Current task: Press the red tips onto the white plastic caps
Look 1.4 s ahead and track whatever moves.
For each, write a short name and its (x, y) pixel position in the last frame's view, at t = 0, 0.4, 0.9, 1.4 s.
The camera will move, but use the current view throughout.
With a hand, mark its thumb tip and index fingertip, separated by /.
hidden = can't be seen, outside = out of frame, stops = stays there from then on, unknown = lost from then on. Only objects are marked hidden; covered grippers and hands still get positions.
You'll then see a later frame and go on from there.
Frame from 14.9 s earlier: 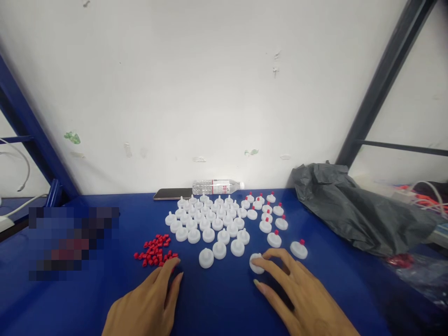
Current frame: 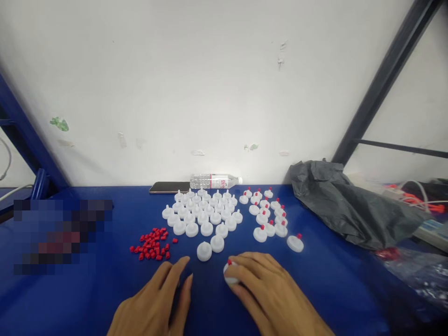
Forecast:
white plastic cap: (231, 273) (251, 238) hidden hidden
small red tip: (230, 263) (253, 232) hidden hidden
left hand: (182, 281)/(189, 260) (172, 281)/(175, 256) (171, 280)/(182, 263) (172, 280)/(186, 254)
right hand: (239, 282)/(225, 272) (259, 253)/(250, 242) (239, 235)/(236, 215) (243, 231)/(235, 214)

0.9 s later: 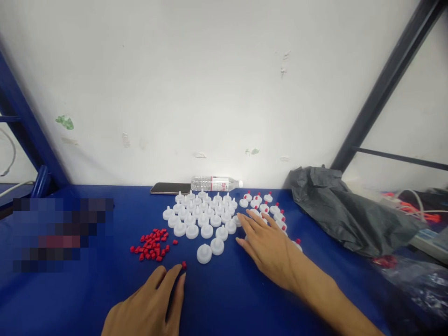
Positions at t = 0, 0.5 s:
left hand: (172, 281)/(182, 264) (173, 282)/(186, 256)

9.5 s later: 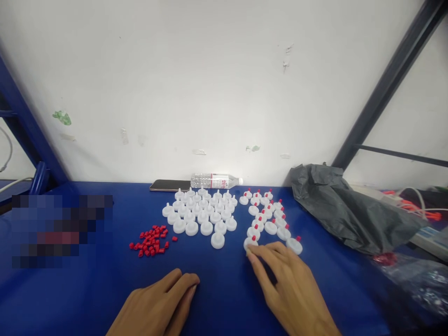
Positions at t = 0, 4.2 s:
white plastic cap: (251, 245) (263, 234)
small red tip: (253, 239) (266, 227)
right hand: (254, 256)/(246, 251) (213, 296)/(208, 288)

